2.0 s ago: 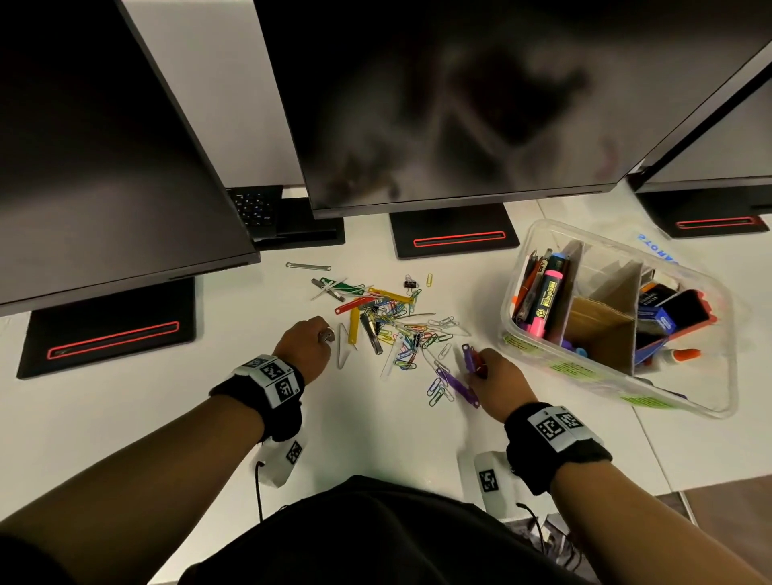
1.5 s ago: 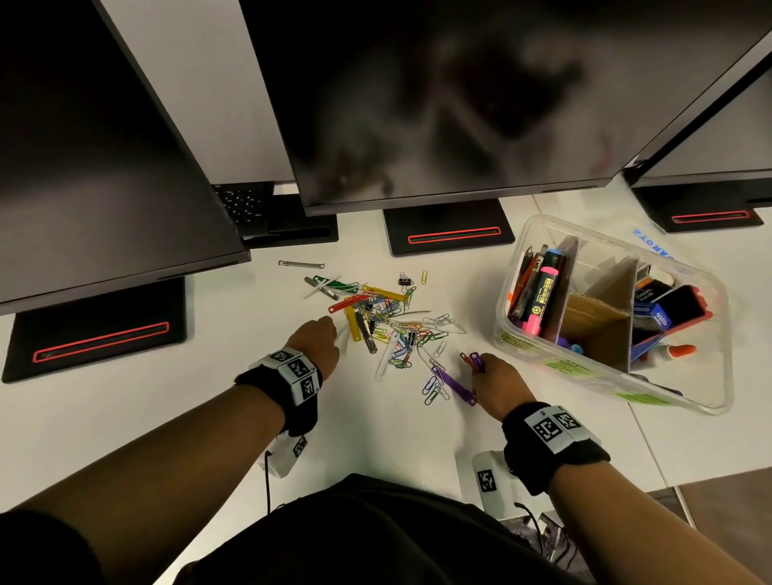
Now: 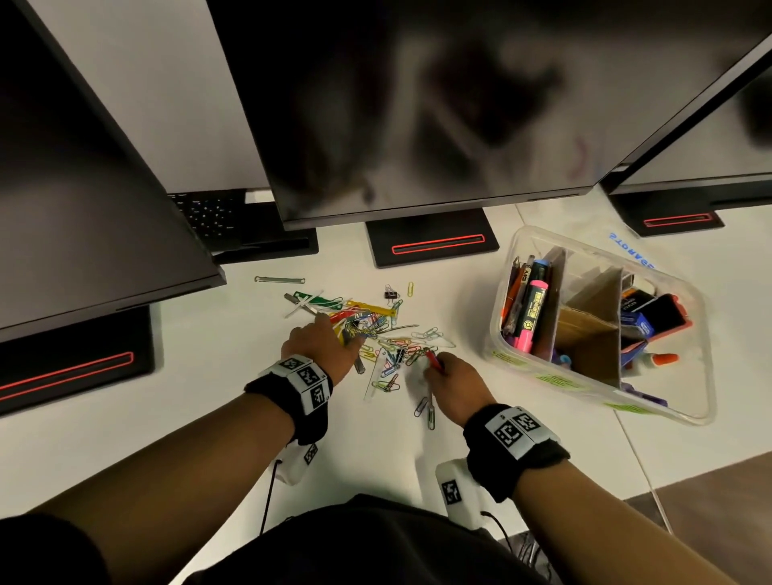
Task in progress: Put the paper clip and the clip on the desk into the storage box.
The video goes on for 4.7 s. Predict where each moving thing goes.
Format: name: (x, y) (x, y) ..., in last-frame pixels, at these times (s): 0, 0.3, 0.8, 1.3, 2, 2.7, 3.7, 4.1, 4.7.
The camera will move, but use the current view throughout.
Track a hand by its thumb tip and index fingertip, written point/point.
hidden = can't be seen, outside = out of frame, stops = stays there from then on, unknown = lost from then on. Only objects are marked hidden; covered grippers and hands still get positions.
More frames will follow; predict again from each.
clear plastic storage box: (600, 323) (600, 323) (600, 323) (600, 323) (599, 326) (560, 326) (556, 327) (570, 303) (570, 303)
purple fastener strip: (429, 384) (434, 375) (586, 318) (596, 311) (610, 302) (610, 302) (610, 302) hidden hidden
red fastener strip: (433, 359) (445, 337) (595, 262) (582, 299) (582, 299) (582, 299) (582, 299) (582, 299) hidden
yellow fastener strip: (341, 329) (340, 334) (341, 338) (349, 343) (578, 289) hidden hidden hidden hidden
left hand: (362, 333)/(326, 325) (355, 350)/(327, 327) (333, 351)/(314, 347) (346, 348)/(322, 358) (554, 293)/(539, 295) (528, 297)/(532, 260) (499, 278)/(508, 262) (339, 354)/(344, 335) (340, 382)/(346, 355)
right hand: (427, 368)/(432, 380) (427, 343)/(429, 355) (571, 281)/(556, 297) (580, 296)/(586, 305) (672, 317)/(673, 285) (631, 337)/(644, 272) (611, 323)/(593, 279) (459, 394)/(434, 377) (467, 357)/(450, 342)

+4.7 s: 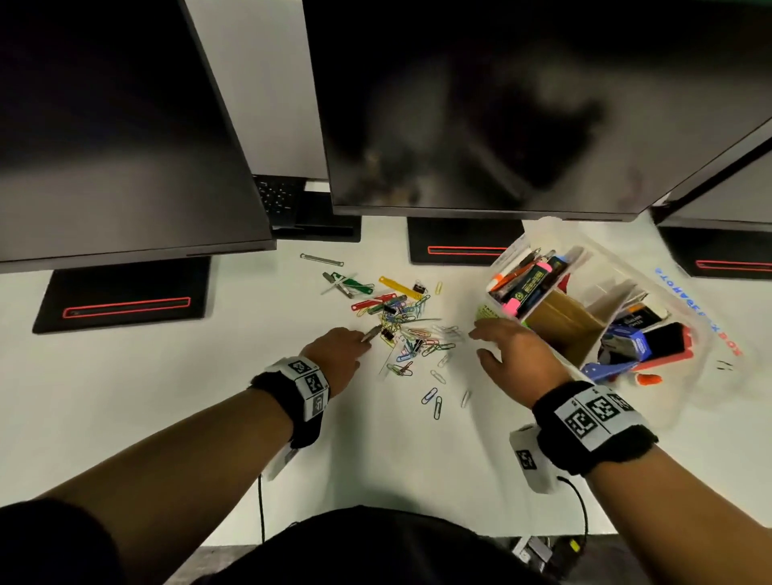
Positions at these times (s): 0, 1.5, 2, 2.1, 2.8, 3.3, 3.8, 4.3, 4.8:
yellow fastener strip: (401, 288) (401, 288) (401, 288) (401, 288) (385, 285) (401, 287) (421, 289) (598, 259) (606, 288)
red fastener strip: (372, 302) (386, 295) (380, 332) (379, 341) stops
green fastener strip: (353, 283) (353, 283) (334, 306) (322, 329) (348, 336) (351, 345) (374, 295) (525, 259) (589, 280)
left hand: (359, 358)/(368, 336) (376, 300)/(378, 290) (375, 337)/(372, 325) (375, 349)/(372, 337) (341, 334)/(336, 314) (346, 358)/(334, 348) (357, 302)/(358, 300) (514, 268)/(524, 272) (605, 279)/(610, 267)
right hand: (480, 352)/(466, 337) (415, 327)/(420, 317) (428, 306)/(427, 312) (421, 292)/(420, 297) (398, 287)/(402, 273) (410, 336)/(412, 329) (425, 301)/(419, 302) (574, 267)/(573, 282) (632, 292)/(652, 301)

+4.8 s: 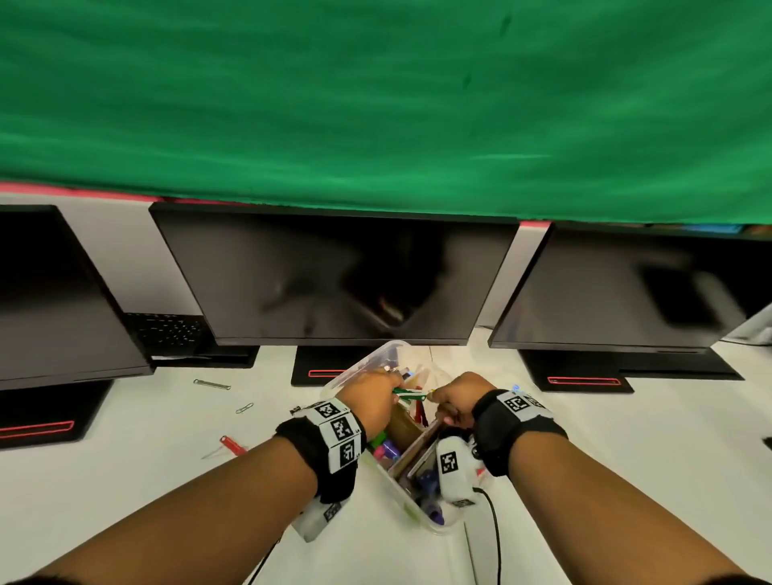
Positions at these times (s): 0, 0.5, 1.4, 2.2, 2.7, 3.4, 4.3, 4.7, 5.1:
clear plastic storage box: (407, 434) (422, 435) (410, 431) (403, 420) stops
yellow fastener strip: (401, 397) (423, 419) hidden hidden hidden hidden hidden hidden hidden
red fastener strip: (233, 445) (233, 445) hidden (231, 449) (237, 459) hidden (118, 492) (118, 492) (129, 503)
green fastener strip: (410, 393) (417, 401) (429, 414) stops
thin grey-green fastener strip: (212, 384) (212, 384) (212, 384) (212, 384) (212, 384) (212, 384) (203, 382) (207, 412) (203, 433)
white fastener strip: (251, 514) (251, 514) (251, 514) (251, 514) (262, 474) (277, 424) (218, 396) (225, 391) (233, 387)
left hand: (394, 390)/(406, 380) (410, 397)/(422, 390) (330, 381)/(360, 377) (227, 461)/(240, 436) (229, 466)/(239, 446) (192, 469)/(200, 458) (119, 456)/(140, 452) (135, 486)/(147, 471) (147, 507)/(150, 496)
right hand: (430, 401)/(438, 407) (483, 425)/(489, 412) (440, 427)/(434, 412) (256, 492)/(251, 499) (251, 477)/(249, 484) (263, 425)/(270, 417) (214, 396)/(212, 377) (218, 418)/(223, 416) (204, 428)/(215, 424)

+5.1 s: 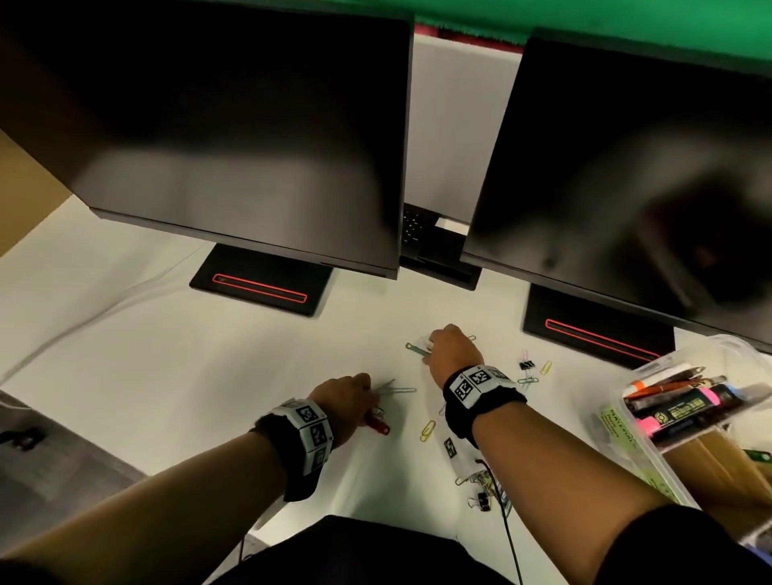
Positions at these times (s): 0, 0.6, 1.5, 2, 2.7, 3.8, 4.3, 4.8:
clear plastic storage box: (706, 446) (706, 446) (706, 446) (706, 446) (706, 446) outside outside outside
bunch of colored paper clips and binder clips: (482, 485) (482, 485) (482, 485) (482, 485) (482, 485) (482, 485) (495, 454) (489, 432)
red fastener strip: (376, 423) (404, 378) (420, 400) (419, 396) outside hidden hidden hidden
thin grey-green fastener strip: (417, 350) (476, 318) (493, 410) (498, 407) outside hidden hidden hidden
white fastener strip: (459, 312) (489, 315) hidden hidden outside hidden hidden hidden
left hand: (374, 415)/(372, 401) (390, 383)/(395, 366) (393, 392)/(396, 384) (399, 398)/(402, 395) (694, 406)/(707, 404) (696, 397)/(708, 393) (482, 465)/(486, 403) (479, 451)/(488, 393)
right hand: (425, 350)/(432, 346) (488, 321)/(490, 339) (507, 420)/(499, 415) (500, 416)/(501, 414) outside/(767, 463) (771, 496)/(761, 490) (535, 509)/(543, 446) (493, 472)/(520, 419)

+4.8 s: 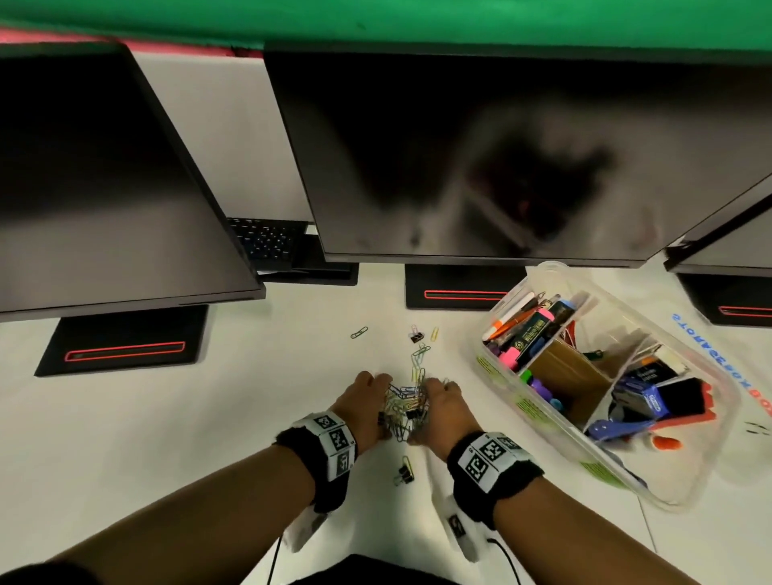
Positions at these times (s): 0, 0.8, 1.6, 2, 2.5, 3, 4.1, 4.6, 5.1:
bunch of colored paper clips and binder clips: (404, 409) (391, 410) (401, 430) (406, 419) (441, 351) (581, 329) hidden hidden hidden
small bunch of paper clips and binder clips: hidden hidden hidden hidden (419, 453) (419, 453) (419, 453) (419, 453) (403, 443)
left hand: (393, 430)/(389, 374) (374, 388)/(377, 352) (399, 460)/(387, 400) (406, 418)/(404, 407) (439, 356)/(444, 351) (577, 336)/(585, 321) (526, 324)/(548, 316) (407, 422)/(397, 380) (379, 495)/(359, 406)
right hand: (407, 445)/(422, 387) (389, 410)/(403, 353) (410, 465)/(403, 400) (417, 418)/(409, 409) (454, 361)/(444, 352) (604, 344)/(580, 328) (594, 339)/(568, 334) (452, 381)/(434, 364) (431, 455)/(417, 403)

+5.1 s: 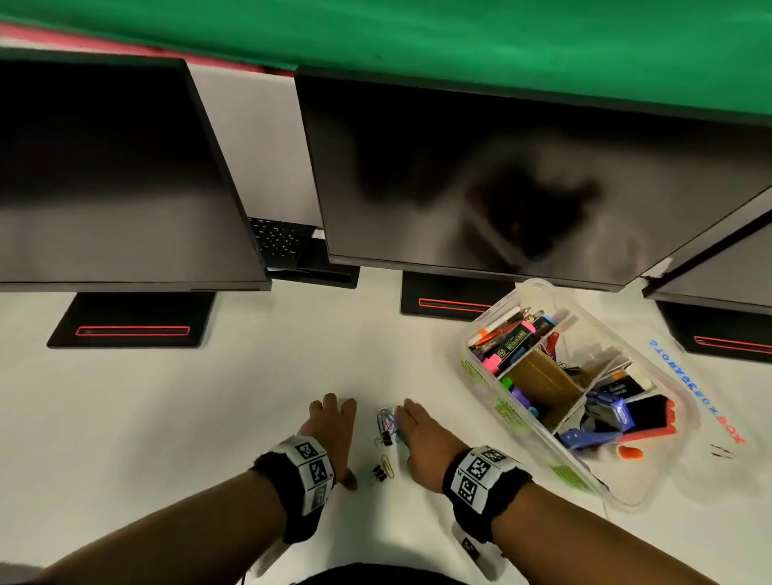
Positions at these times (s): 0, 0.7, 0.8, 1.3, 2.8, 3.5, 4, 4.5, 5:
small bunch of paper clips and binder clips: (386, 434) (384, 419) (382, 417) (387, 419) (598, 347) hidden hidden hidden hidden
left hand: (360, 484)/(348, 400) (352, 408)/(359, 387) (363, 436)/(359, 391) (389, 433)/(381, 406) (575, 349)/(571, 341) (524, 322)/(542, 318) (364, 387)/(370, 375) (379, 418)/(380, 412) (340, 408)/(351, 394)
right hand: (412, 451)/(403, 401) (373, 453)/(391, 384) (374, 448)/(391, 377) (383, 427)/(386, 418) (588, 350)/(577, 350) (583, 337)/(562, 335) (416, 403)/(402, 388) (391, 419)/(392, 422) (389, 429)/(368, 422)

